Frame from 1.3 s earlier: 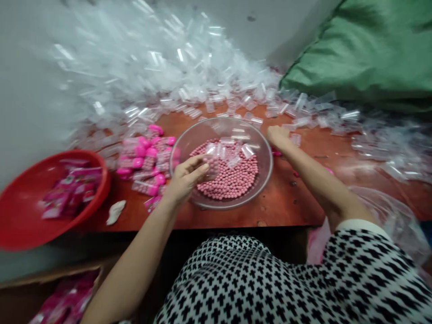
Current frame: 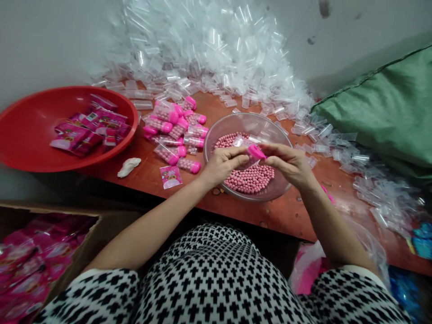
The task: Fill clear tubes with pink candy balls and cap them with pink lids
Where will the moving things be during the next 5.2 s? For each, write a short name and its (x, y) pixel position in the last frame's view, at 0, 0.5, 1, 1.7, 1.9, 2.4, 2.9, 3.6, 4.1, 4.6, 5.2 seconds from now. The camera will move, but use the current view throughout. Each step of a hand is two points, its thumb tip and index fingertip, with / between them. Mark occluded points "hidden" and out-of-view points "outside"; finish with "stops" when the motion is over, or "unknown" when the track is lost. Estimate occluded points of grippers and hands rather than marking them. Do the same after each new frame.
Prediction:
clear plastic tube: (248, 158) (249, 158) (253, 167) (199, 105) hidden hidden hidden hidden hidden hidden hidden
pink flip lid: (257, 152) (260, 155) (260, 161) (202, 93) hidden hidden hidden hidden hidden hidden hidden
clear plastic tube: hidden hidden hidden (241, 143) (239, 144) (227, 160) (241, 148) (247, 163) (247, 157) (250, 157) (248, 162)
left hand: (252, 158)/(256, 151) (253, 157)/(255, 151) (251, 165)/(258, 156) (202, 108)/(200, 96) (198, 122)/(195, 107) (212, 147)/(216, 137) (240, 155)/(246, 143) (253, 169)/(245, 158) (258, 162)/(247, 152) (256, 161)/(248, 152) (248, 165)/(254, 161)
right hand: (265, 162)/(257, 149) (276, 157)/(266, 149) (259, 157)/(247, 161) (242, 138)/(244, 138) (239, 144)/(234, 141) (229, 163)/(225, 159) (245, 159)/(239, 145) (249, 171)/(249, 170) (298, 162)/(298, 162) (290, 169)/(290, 165) (252, 170)/(259, 166)

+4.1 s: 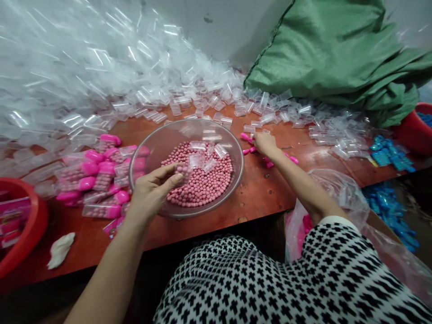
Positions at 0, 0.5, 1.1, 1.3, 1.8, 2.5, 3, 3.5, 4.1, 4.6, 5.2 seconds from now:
clear plastic tube: (179, 173) (183, 171) (182, 177) (181, 179) (181, 183) (179, 172) (175, 172) hidden hidden hidden hidden
pink flip lid: hidden hidden (180, 171) (180, 172) (178, 175) (181, 161) (171, 159) hidden hidden hidden hidden
clear plastic tube: hidden hidden hidden hidden hidden hidden hidden (207, 163) (215, 164) (209, 170) (176, 181)
left hand: (190, 174)/(183, 165) (185, 175)/(184, 165) (184, 181)/(188, 173) (182, 182)/(190, 176) (182, 183)/(187, 191) (177, 172)/(182, 166) (171, 169)/(176, 164) unknown
right hand: (253, 141)/(254, 141) (248, 152)/(247, 148) (182, 187)/(194, 176) (184, 186)/(197, 179) (179, 189)/(196, 179) (186, 180)/(175, 155) (177, 179)/(171, 153) (212, 162)/(208, 158) (210, 164)/(211, 157) (208, 170)/(210, 171) (179, 191)/(177, 182)

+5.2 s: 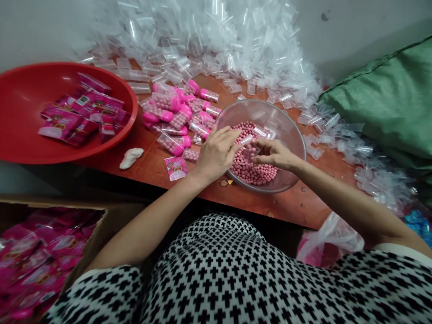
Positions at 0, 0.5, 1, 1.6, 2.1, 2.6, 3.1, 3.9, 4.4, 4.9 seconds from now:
clear plastic tube: (250, 152) (264, 143) (265, 148) (273, 152) (269, 152) (259, 157) (263, 156) (257, 147) (258, 143) hidden
pink flip lid: hidden hidden (296, 166) (297, 141) (282, 135) (265, 149) (272, 157) (262, 136) (261, 131) hidden
left hand: (241, 146)/(247, 134) (269, 150)/(263, 143) (272, 149)/(266, 140) (278, 158)/(272, 151) (268, 156)/(273, 151) (264, 159)/(266, 162) (266, 156)/(267, 159) (258, 145)/(260, 143) (261, 140)/(262, 137) (218, 113)/(217, 100)
right hand: (251, 162)/(247, 153) (276, 156)/(272, 144) (297, 168)/(295, 165) (296, 156)/(304, 154) (281, 151)/(283, 138) (269, 161)/(273, 161) (265, 158)/(255, 141) (256, 153)/(262, 128) (249, 145)/(260, 125) (255, 143)/(249, 134)

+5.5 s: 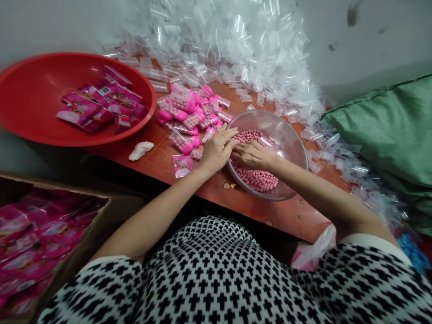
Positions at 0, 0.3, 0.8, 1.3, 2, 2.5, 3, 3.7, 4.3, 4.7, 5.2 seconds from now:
clear plastic tube: (238, 155) (245, 153) (271, 151) (272, 154) (274, 163) (278, 162) (275, 159) (279, 163) (274, 162) stops
pink flip lid: hidden hidden hidden hidden (302, 201) (284, 194) (289, 186) (302, 167) (283, 163) (286, 172) (290, 166)
left hand: (235, 141)/(241, 133) (237, 140)/(243, 131) (272, 159)/(275, 150) (277, 163)/(278, 151) (282, 164)/(277, 157) (284, 163)/(278, 156) (280, 132)/(278, 158) (284, 170)/(283, 165) (275, 165)/(279, 162) stops
right hand: (238, 159)/(236, 158) (244, 163)/(242, 154) (272, 155)/(269, 153) (309, 157)/(305, 153) (305, 185)/(300, 186) (290, 190)/(293, 192) (292, 192)/(287, 190) (300, 161)/(298, 160) (286, 169)/(276, 158) (288, 175)/(278, 167) (293, 172)/(287, 159)

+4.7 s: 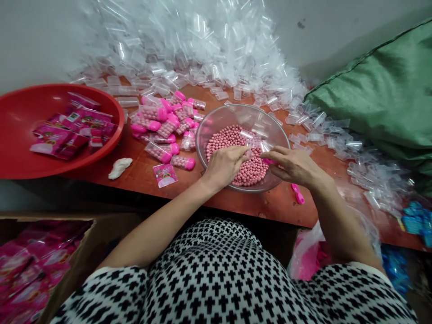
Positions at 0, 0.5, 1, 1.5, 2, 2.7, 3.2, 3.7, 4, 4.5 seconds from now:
clear plastic tube: (247, 155) (248, 154) (247, 157) (248, 168) (250, 156) (247, 152) (251, 163) (188, 106) hidden hidden
pink flip lid: (268, 161) (270, 154) (254, 155) (254, 167) (255, 154) (260, 147) (258, 156) (192, 94) hidden hidden
clear plastic tube: hidden hidden hidden hidden hidden hidden hidden (248, 133) (247, 134) (238, 138)
left hand: (249, 155)/(251, 154) (251, 156)/(253, 153) (252, 159)/(257, 156) (252, 169)/(256, 165) (252, 160)/(256, 156) (251, 149)/(255, 143) (252, 158)/(258, 153) (193, 103)/(194, 97) (199, 124)/(199, 113) (235, 141)/(235, 138)
right hand: (268, 165)/(257, 158) (271, 160)/(264, 148) (255, 162)/(251, 154) (257, 173)/(251, 168) (256, 161)/(249, 154) (274, 159)/(265, 149) (257, 153)/(246, 157) (245, 137)/(246, 129) (244, 140)/(244, 133) (235, 149)/(235, 135)

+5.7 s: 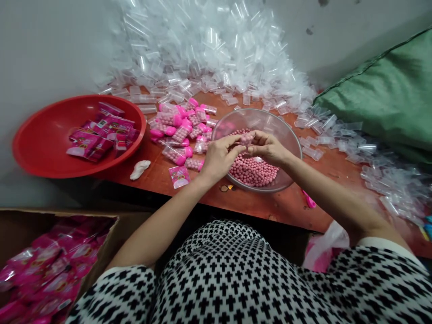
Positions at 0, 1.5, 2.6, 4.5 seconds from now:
clear plastic tube: (247, 140) (270, 157) (264, 165) hidden
pink flip lid: (309, 200) hidden (272, 165) hidden
left hand: (243, 148)/(247, 139) (274, 163)/(268, 157) (268, 167)/(271, 168) unknown
right hand: (247, 151)/(246, 143) (311, 202)/(303, 199) (270, 170)/(270, 169) (253, 155)/(264, 151)

